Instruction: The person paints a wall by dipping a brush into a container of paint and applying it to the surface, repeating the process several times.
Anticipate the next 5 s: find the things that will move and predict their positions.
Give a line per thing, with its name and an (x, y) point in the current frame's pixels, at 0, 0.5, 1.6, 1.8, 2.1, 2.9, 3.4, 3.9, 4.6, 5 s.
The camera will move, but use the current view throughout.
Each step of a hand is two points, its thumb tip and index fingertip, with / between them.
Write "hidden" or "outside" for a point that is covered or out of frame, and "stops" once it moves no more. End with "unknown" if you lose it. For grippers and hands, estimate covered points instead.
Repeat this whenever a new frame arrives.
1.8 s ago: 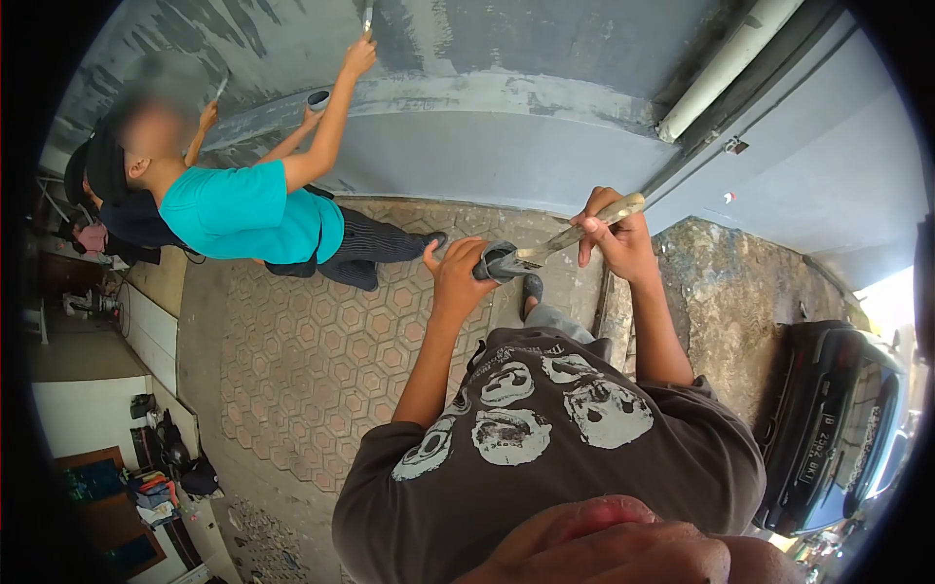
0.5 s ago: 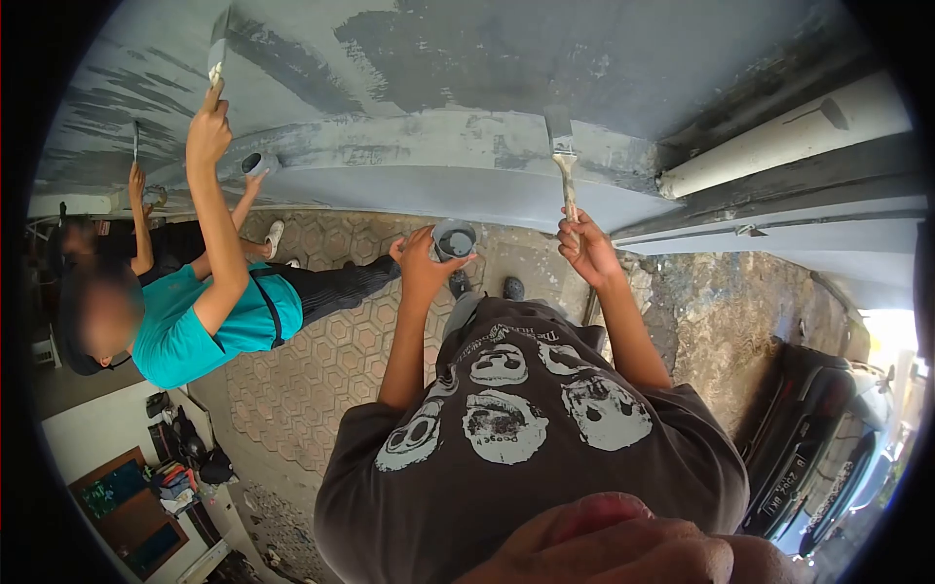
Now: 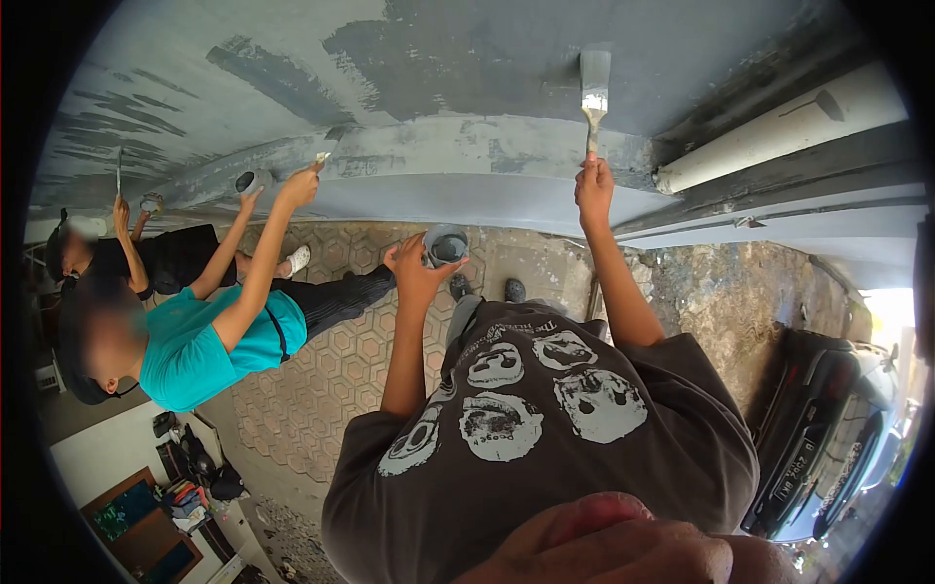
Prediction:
paintbrush with pale wooden handle: (593, 120) (581, 117) (573, 96) (560, 155) (602, 164) (501, 162) (511, 155) (474, 157) (595, 130) (516, 126)
small cup of gray paint: (446, 247) (446, 246) (453, 252) (457, 252) (454, 254) (466, 255) (468, 258) (468, 264) (403, 309) (366, 356)
left hand: (465, 263)/(436, 238) (466, 262)/(439, 239) (473, 270)/(448, 244) (474, 268)/(449, 240) (474, 273)/(448, 244) (482, 274)/(459, 244) (485, 279)/(462, 247) (483, 284)/(462, 251) (416, 331)/(399, 297) (378, 374)/(361, 344)
right hand: (591, 158)/(581, 173) (580, 144)/(568, 157) (566, 150)/(554, 159) (561, 178)/(557, 188) (580, 184)/(585, 183) (534, 192)/(535, 173) (553, 187)/(558, 167) (514, 188)/(519, 159) (558, 151)/(578, 136) (513, 139)/(534, 123)

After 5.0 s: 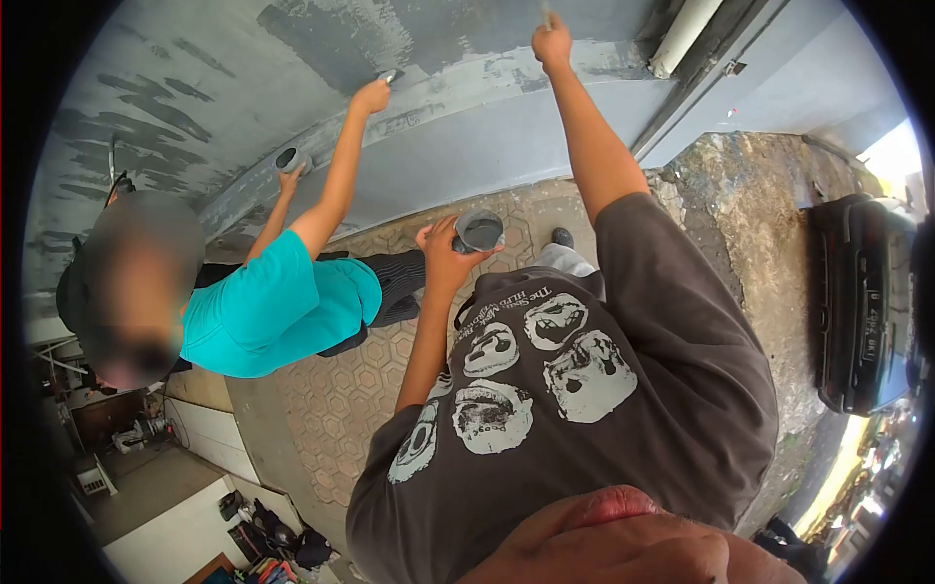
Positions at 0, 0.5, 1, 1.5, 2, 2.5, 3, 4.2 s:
paintbrush with pale wooden handle: (546, 18) (590, 25) (602, 28) outside (510, 71) (476, 15) outside (477, 75)
small cup of gray paint: (479, 232) (460, 246) (463, 236) (471, 164) (483, 127) (462, 127) (427, 138) (407, 138)
left hand: (497, 251)/(471, 221) (478, 263)/(451, 236) (482, 254)/(452, 228) (490, 176)/(464, 156) (505, 138)/(476, 121) (481, 136)/(455, 119) (447, 150)/(422, 132) (421, 150)/(401, 131)
right hand: (548, 24)/(557, 15) (543, 29)/(554, 16) (572, 38)/(584, 32) (562, 17)/(563, 2) (520, 81)/(519, 69) (501, 52)/(498, 35) (485, 2)/outside (497, 90)/(503, 89)

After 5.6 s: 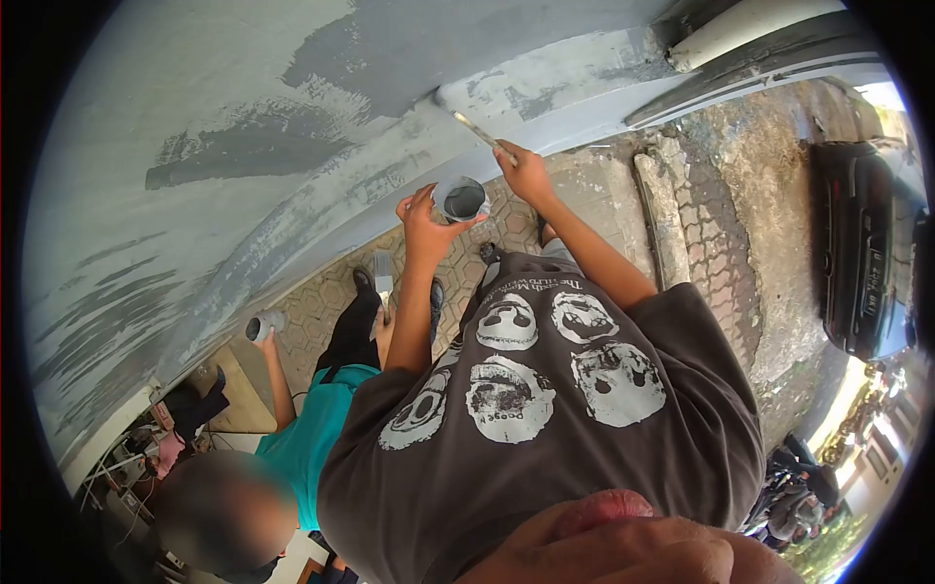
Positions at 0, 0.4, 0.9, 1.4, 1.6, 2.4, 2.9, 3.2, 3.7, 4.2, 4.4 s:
paintbrush with pale wooden handle: (475, 128) (597, 82) (476, 129) (587, 65) (496, 96) (579, 96) (677, 106) (684, 111) (689, 114) (696, 114) (716, 113)
small cup of gray paint: (462, 200) (467, 198) (500, 188) (507, 186) (512, 186) (534, 167) (577, 144) (578, 140) (583, 137) (588, 136) (588, 129)
left hand: (480, 222)/(442, 187) (486, 219)/(453, 186) (515, 211)/(490, 172) (526, 209)/(497, 170) (529, 207)/(501, 167) (546, 179)/(531, 154) (585, 156)/(573, 130) (588, 153)/(576, 129) (591, 150)/(581, 126) (596, 149)/(586, 124) (595, 144)/(586, 120)
right hand: (501, 147)/(505, 139) (597, 111)/(604, 108) (509, 133)/(510, 131) (586, 86)/(594, 98) (524, 101)/(533, 108) (597, 120)/(600, 123) (682, 133)/(682, 132) (689, 134)/(688, 134) (694, 136)/(693, 135) (701, 138)/(701, 137) (719, 139)/(721, 138)

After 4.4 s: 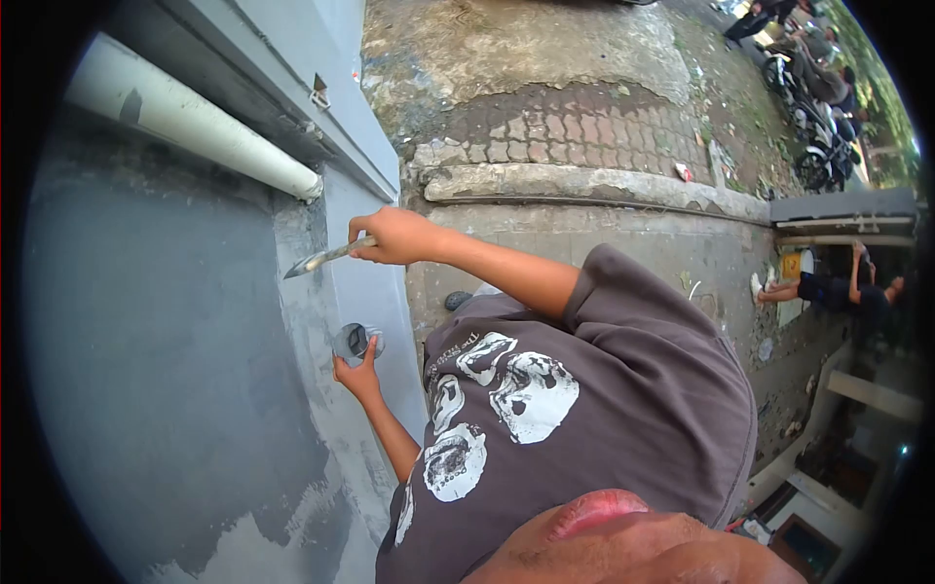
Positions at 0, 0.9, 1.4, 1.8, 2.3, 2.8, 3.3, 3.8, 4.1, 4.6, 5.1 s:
paintbrush with pale wooden handle: (329, 255) (325, 301) (341, 334) (387, 343) (436, 415) (454, 467) (457, 482) (473, 485) (472, 466) (506, 332) (575, 180)
small cup of gray paint: (356, 342) (327, 347) (366, 339) (386, 340) (415, 381) (421, 404) (425, 407) (438, 407) (428, 394) (437, 327) (481, 233)
left hand: (370, 339)/(348, 339) (351, 336)/(313, 344) (389, 321)/(345, 317) (414, 330)/(363, 319) (440, 379)/(389, 365) (440, 401)/(404, 394) (447, 411)/(420, 407) (462, 412)/(435, 404) (452, 397)/(423, 391) (461, 324)/(432, 314) (502, 243)/(475, 223)
right hand: (356, 256)/(358, 243) (326, 245)/(331, 249) (349, 350)/(354, 320) (388, 368)/(393, 338) (434, 437)/(436, 413) (455, 481)/(457, 457) (462, 488)/(458, 473) (489, 490)/(482, 477) (497, 471)/(486, 458) (513, 350)/(505, 329) (578, 195)/(568, 179)

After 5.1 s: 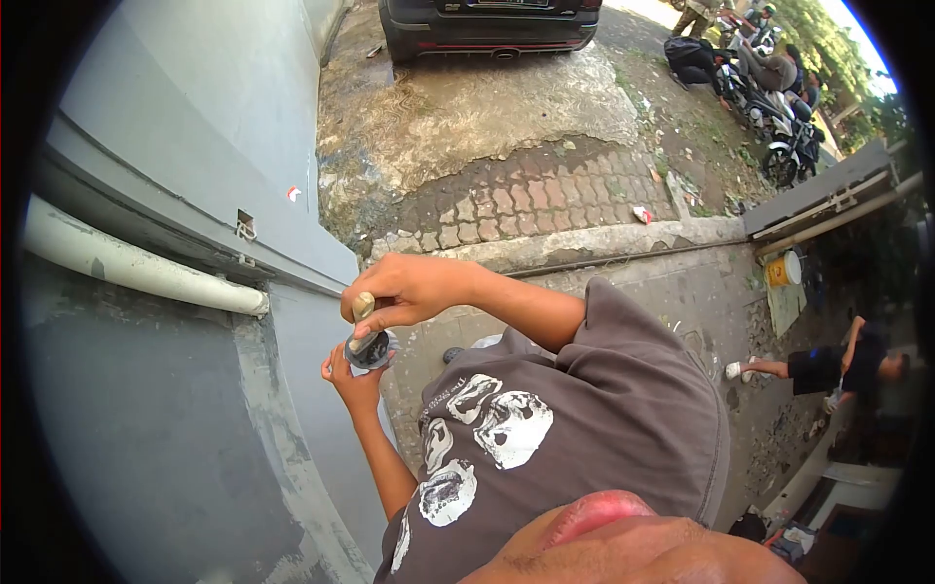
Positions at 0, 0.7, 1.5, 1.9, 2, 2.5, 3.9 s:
paintbrush with pale wooden handle: (364, 324) (367, 293) (375, 285) (394, 258) (401, 251) (444, 199) (563, 18)
small cup of gray paint: (370, 350) (355, 329) (375, 329) (376, 307) (384, 291) (420, 224) (546, 45)
left hand: (392, 356)/(363, 342) (382, 333)/(350, 323) (397, 328)/(357, 311) (404, 307)/(369, 287) (405, 298)/(375, 278) (419, 240)/(415, 209) (548, 54)/(551, 39)
right hand: (361, 340)/(363, 322) (370, 311)/(364, 290) (374, 304)/(381, 286) (393, 281)/(395, 262) (397, 274)/(398, 255) (434, 215)/(441, 203) (556, 17)/(559, 17)

